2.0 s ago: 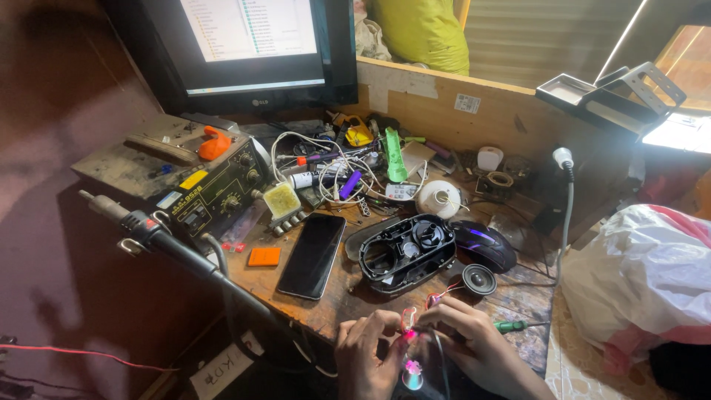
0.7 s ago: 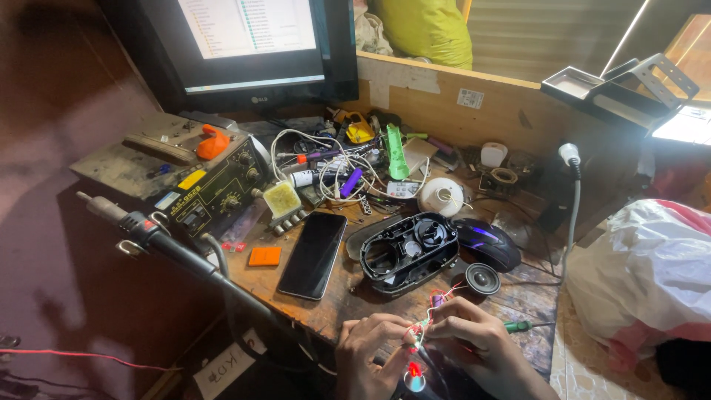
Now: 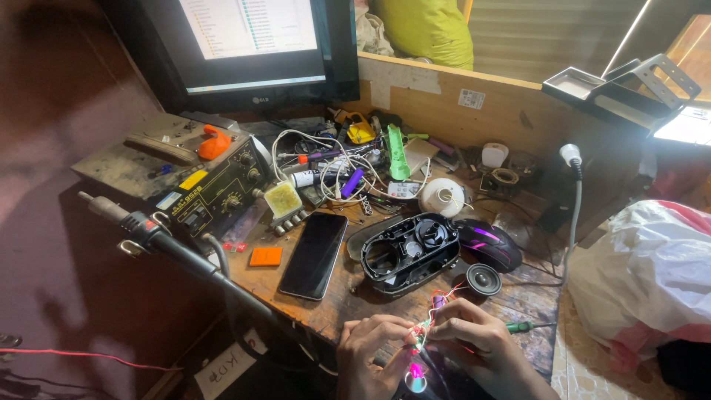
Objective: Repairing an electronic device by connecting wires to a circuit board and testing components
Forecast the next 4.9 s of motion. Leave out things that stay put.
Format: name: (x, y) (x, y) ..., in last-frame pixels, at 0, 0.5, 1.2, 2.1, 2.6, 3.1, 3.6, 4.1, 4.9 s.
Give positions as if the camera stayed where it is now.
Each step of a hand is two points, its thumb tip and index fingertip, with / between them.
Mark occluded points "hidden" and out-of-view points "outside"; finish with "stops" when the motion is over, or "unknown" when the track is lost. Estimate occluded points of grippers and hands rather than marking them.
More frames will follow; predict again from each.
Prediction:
dark charging cable: hidden (431, 362) (464, 347) (460, 332) (461, 332) (464, 331) (441, 353) (452, 344) (464, 347)
left hand: (422, 343)/(418, 342) (402, 355)/(408, 326) (415, 337)/(420, 328) (405, 325)/(409, 321) (406, 324)/(408, 328) (385, 323)/(357, 286) (408, 328)/(411, 322) (410, 328)/(408, 327) (417, 334)/(408, 334)
right hand: (435, 348)/(427, 343) (436, 349)/(427, 340) (438, 338)/(423, 328) (426, 332)/(426, 334) (427, 334)/(429, 336) (429, 332)/(424, 337) (430, 336)/(424, 326) (438, 336)/(423, 326) (434, 338)/(416, 332)

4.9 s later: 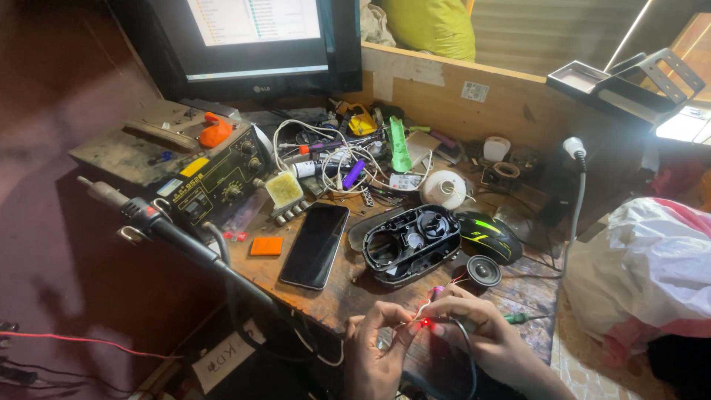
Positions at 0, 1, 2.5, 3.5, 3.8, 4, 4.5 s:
dark charging cable: (467, 337) (479, 328) (458, 327) (458, 327) (457, 327) (458, 335) (446, 358)
left hand: (419, 323)/(410, 324) (415, 317)/(418, 307) (407, 316)/(413, 316) (406, 314)/(414, 316) (406, 317)/(411, 315) (407, 319)/(413, 312) (415, 334)/(417, 308)
right hand: (437, 327)/(418, 322) (442, 317)/(420, 311) (431, 319)/(413, 317) (431, 318)/(413, 316) (431, 320)/(412, 316) (432, 322)/(413, 309) (439, 331)/(437, 335)

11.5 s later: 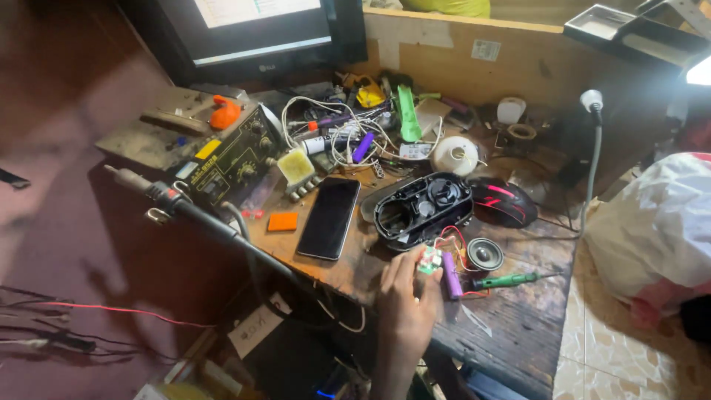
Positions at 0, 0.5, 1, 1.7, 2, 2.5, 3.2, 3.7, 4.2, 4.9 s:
small green circuit board with wires: (429, 261) (411, 265) stops
black smartphone: (328, 218) (328, 218) (324, 211) (319, 226) stops
dark charging cable: hidden hidden (378, 357) (328, 301) (323, 290) (333, 291) hidden hidden hidden hidden
left hand: (436, 271)/(424, 248) (346, 308)/(353, 306) (350, 228)/(306, 187) (342, 236)/(298, 214) (336, 239)/(298, 227) (345, 242)/(296, 232) (342, 237)/(295, 235) (336, 235)/(294, 236) (338, 237)/(291, 236) (342, 238)/(294, 234)

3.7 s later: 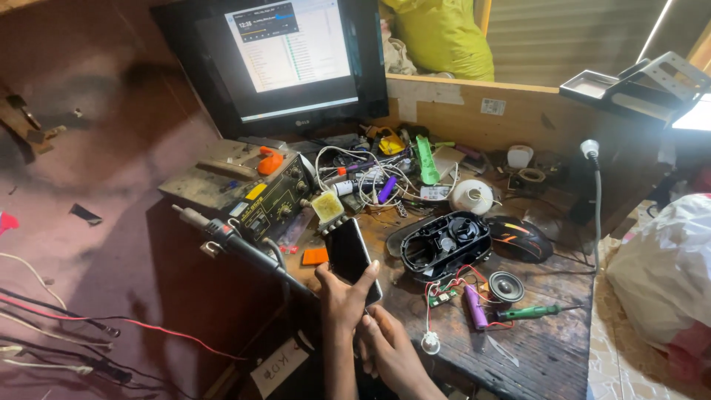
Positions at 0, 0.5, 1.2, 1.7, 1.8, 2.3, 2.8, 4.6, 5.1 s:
small green circuit board with wires: (443, 297) (443, 297) (443, 297) (443, 297) (443, 297) (443, 297) (452, 292) (454, 296) (460, 296)
black smartphone: (352, 262) (354, 262) (356, 261) (360, 262) (360, 259) (370, 268) (365, 271) stops
left hand: (376, 264)/(335, 266) (378, 266)/(333, 266) (381, 267)/(335, 265) (390, 270)/(348, 262) (389, 267)/(347, 257) (415, 281)/(387, 262) (484, 299)/(486, 303) (482, 300)/(477, 300) (470, 310)/(466, 302)
right hand: (360, 315)/(359, 331) (363, 314)/(363, 328) (364, 311)/(360, 313) unknown

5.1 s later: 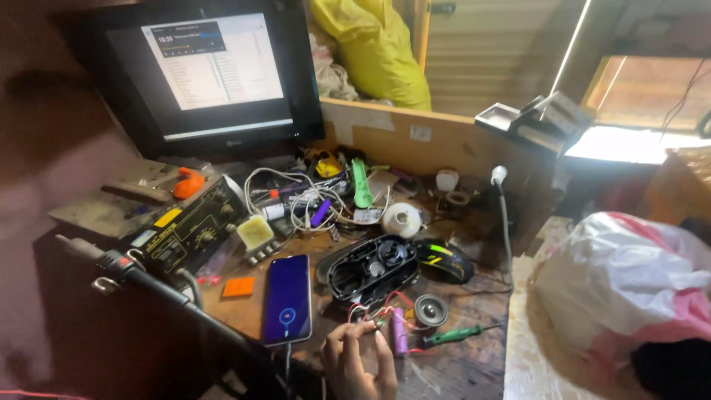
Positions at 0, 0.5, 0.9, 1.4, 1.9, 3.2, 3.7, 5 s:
small green circuit board with wires: (375, 323) (372, 323) (370, 325) (380, 318) (380, 318) (391, 321) (378, 326) (379, 322)
small round speaker driver: (430, 310) (430, 310) (432, 305) (449, 286) (449, 293) (448, 296) (443, 295) (443, 291)
left hand: (381, 339)/(378, 331) (372, 334)/(370, 331) (365, 331)/(372, 333) (360, 325)/(356, 321) (355, 314)/(362, 316) (400, 333)/(399, 309) (389, 326)/(384, 318) (377, 317)/(380, 318)

